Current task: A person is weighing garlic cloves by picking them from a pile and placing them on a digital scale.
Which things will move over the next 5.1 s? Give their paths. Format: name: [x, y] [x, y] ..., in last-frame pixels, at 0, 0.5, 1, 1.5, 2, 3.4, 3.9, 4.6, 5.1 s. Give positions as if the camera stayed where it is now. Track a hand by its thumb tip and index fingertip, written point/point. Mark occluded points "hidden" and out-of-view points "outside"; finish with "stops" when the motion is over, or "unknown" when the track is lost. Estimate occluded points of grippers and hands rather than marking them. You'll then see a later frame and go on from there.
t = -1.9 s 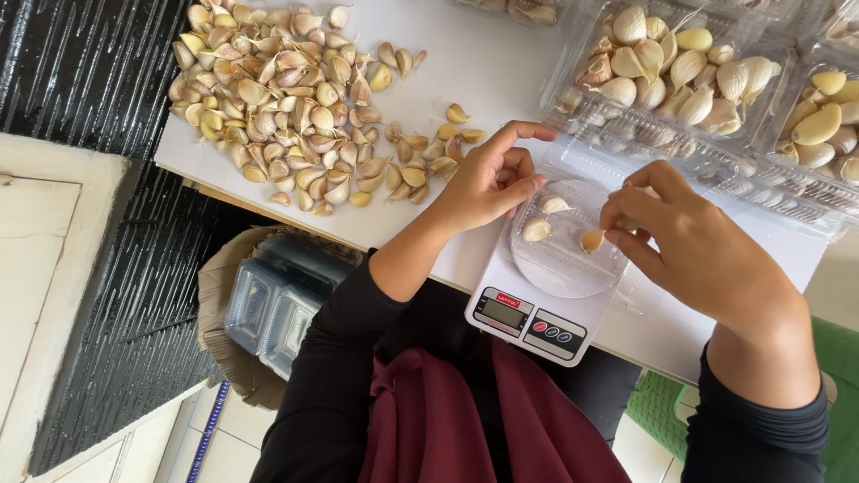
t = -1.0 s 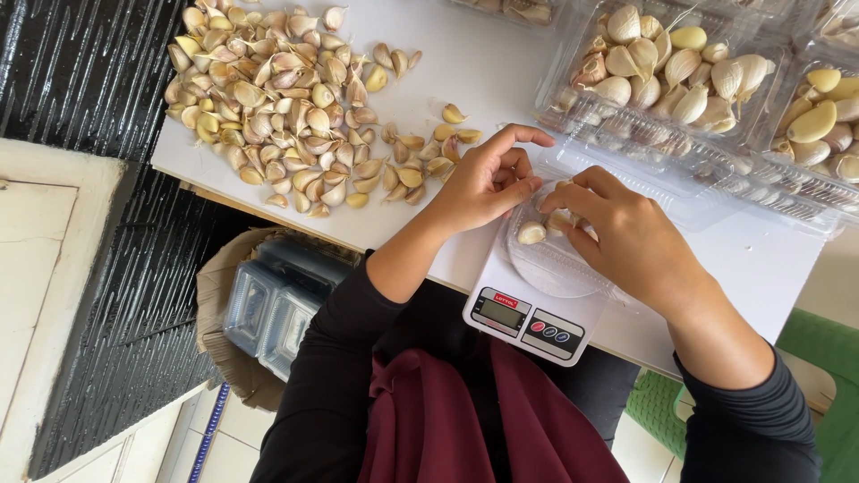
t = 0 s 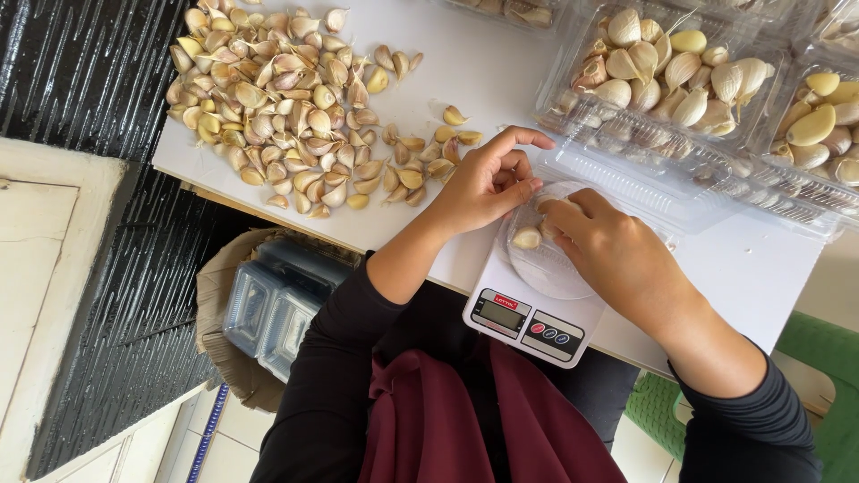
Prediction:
pale garlic clove: hidden hidden hidden hidden hidden [618, 204] [587, 224] [578, 231] [578, 231]
right hand: [564, 233]/[559, 227] [570, 215]/[559, 197] [567, 227]/[552, 220] [574, 214]/[563, 214] [561, 208]/[560, 214] [594, 216]/[590, 199] [585, 237]/[552, 212] [597, 210]/[576, 191] [572, 253]/[542, 238]

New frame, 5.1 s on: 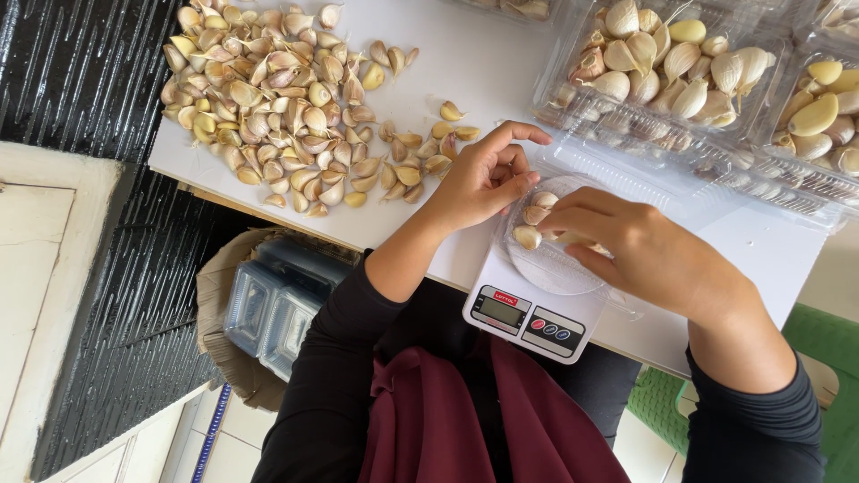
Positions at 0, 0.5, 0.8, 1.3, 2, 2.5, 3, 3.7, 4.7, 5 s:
tan pointed garlic clove: [588, 243] [591, 244] [577, 248] [581, 246] [548, 250] stops
pale garlic clove: [576, 225] [576, 225] [576, 225] [576, 225] [576, 225] [576, 225] [576, 225] [572, 225] [558, 213] [552, 209]
right hand: [570, 248]/[538, 233] [607, 259]/[602, 244] [591, 252]/[578, 241] [591, 239]/[592, 239] [636, 249]/[620, 227] [603, 244]/[608, 245] [588, 248]/[587, 248] [584, 257]/[587, 224] [583, 230]/[568, 214] [584, 234]/[559, 218]

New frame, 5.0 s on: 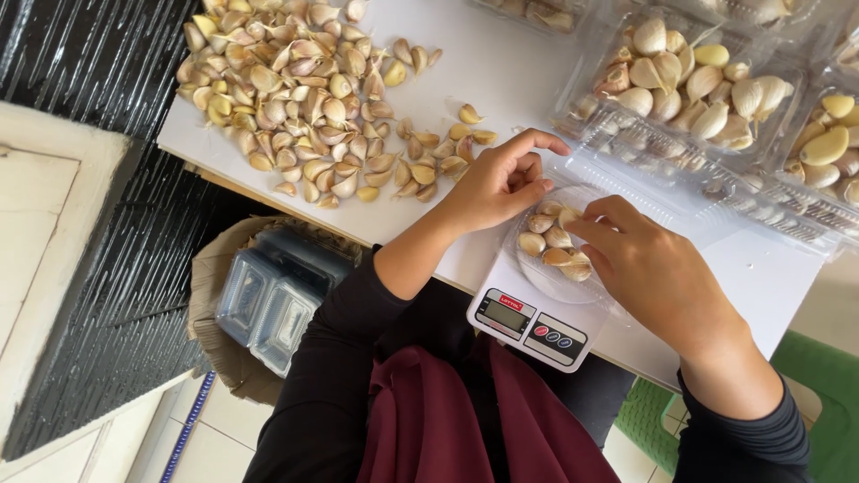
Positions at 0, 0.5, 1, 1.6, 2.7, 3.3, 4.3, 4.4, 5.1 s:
handful of garlic cloves: hidden hidden hidden hidden [415, 133] [423, 146] [432, 112] [434, 113] [635, 236]
left hand: [553, 185]/[566, 158] [495, 125]/[499, 121] [365, 127]/[371, 121] [352, 165]/[373, 151] [336, 164]/[357, 154] [348, 167]/[369, 160] [367, 166]/[388, 162] [379, 168]/[395, 164] [531, 173]/[538, 158]
right hand: [597, 245]/[574, 226] [541, 261]/[533, 233] [475, 206]/[466, 122] [429, 211]/[391, 117] [407, 172]/[398, 153] [418, 169]/[417, 155] [418, 103]/[421, 104] [426, 101]/[421, 105] [628, 210]/[621, 226]

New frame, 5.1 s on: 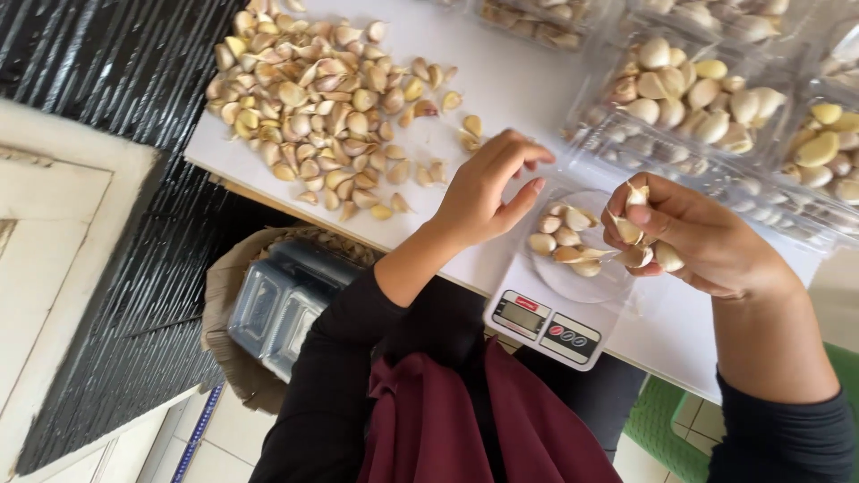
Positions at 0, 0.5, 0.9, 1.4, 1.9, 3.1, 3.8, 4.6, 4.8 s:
handful of garlic cloves: [640, 235] [613, 228] [602, 229] [619, 236] [624, 229] [622, 240] [625, 243] [625, 237] [620, 233]
left hand: [542, 179]/[549, 165] [576, 160]/[572, 138] [568, 161]/[573, 133] [561, 156]/[570, 135] [561, 158]/[570, 139] stops
right hand: [633, 211]/[627, 226] [611, 235]/[601, 229] [592, 233]/[592, 226] [610, 233]/[614, 231] [620, 227]/[613, 210] [610, 244]/[617, 226] [609, 248]/[606, 229] [605, 247]/[617, 214] [607, 242]/[618, 229]

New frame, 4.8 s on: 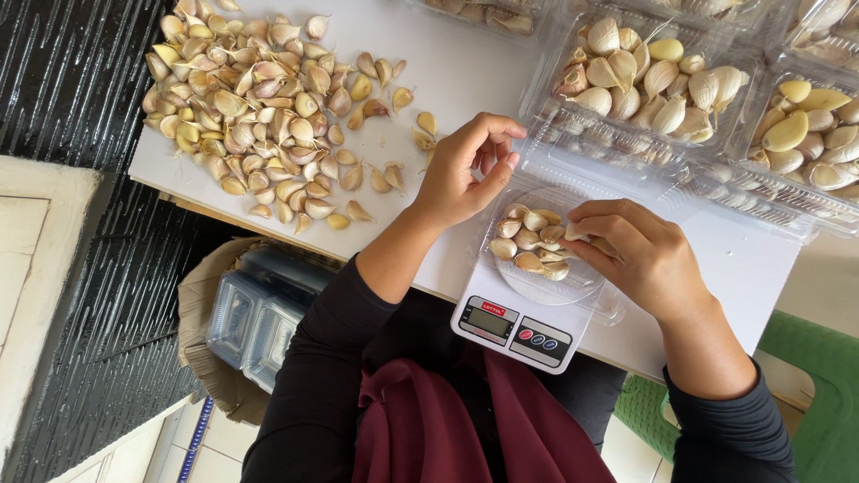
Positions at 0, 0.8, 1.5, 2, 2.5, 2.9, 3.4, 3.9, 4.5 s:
handful of garlic cloves: [580, 233] [612, 244] [594, 240] [581, 252] [575, 251] [570, 245] [567, 242] [582, 247] [583, 245]
right hand: [568, 243]/[577, 230] [580, 246]/[606, 228] [565, 233]/[583, 234] [598, 242]/[608, 239] [576, 248]/[586, 237] [586, 239]/[574, 236] [572, 246]/[567, 229] [590, 237]/[603, 228] [611, 227]/[619, 224]

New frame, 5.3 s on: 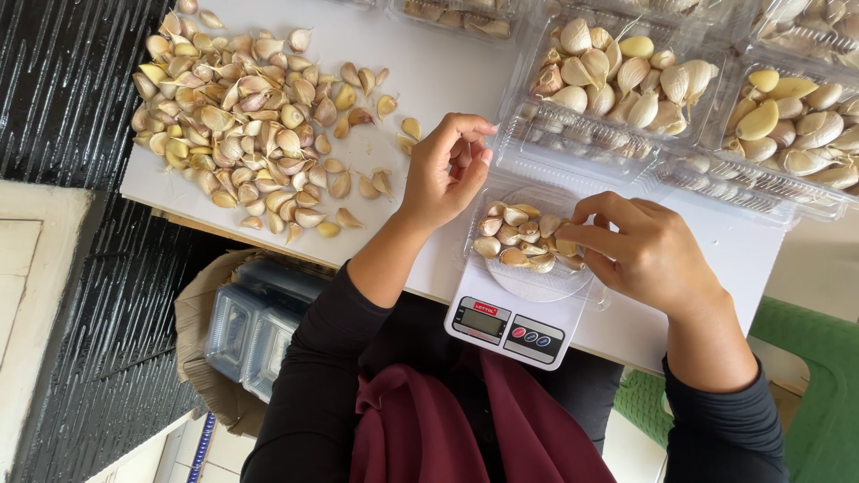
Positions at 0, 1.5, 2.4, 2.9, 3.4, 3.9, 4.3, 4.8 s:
handful of garlic cloves: [564, 241] [563, 238] [547, 234] hidden hidden hidden hidden hidden
left hand: [488, 152]/[491, 137] [488, 151]/[490, 136] [484, 151]/[487, 135] [429, 131]/[427, 120] [246, 209]/[225, 195] [333, 227]/[238, 171] [336, 199]/[233, 155] [325, 194]/[238, 156]
right hand: [589, 230]/[562, 235] [571, 234]/[571, 233] [558, 237]/[555, 238] [508, 243]/[505, 234] [327, 211]/[282, 149] [276, 181]/[229, 118] [290, 172]/[247, 136] [294, 161]/[260, 134]

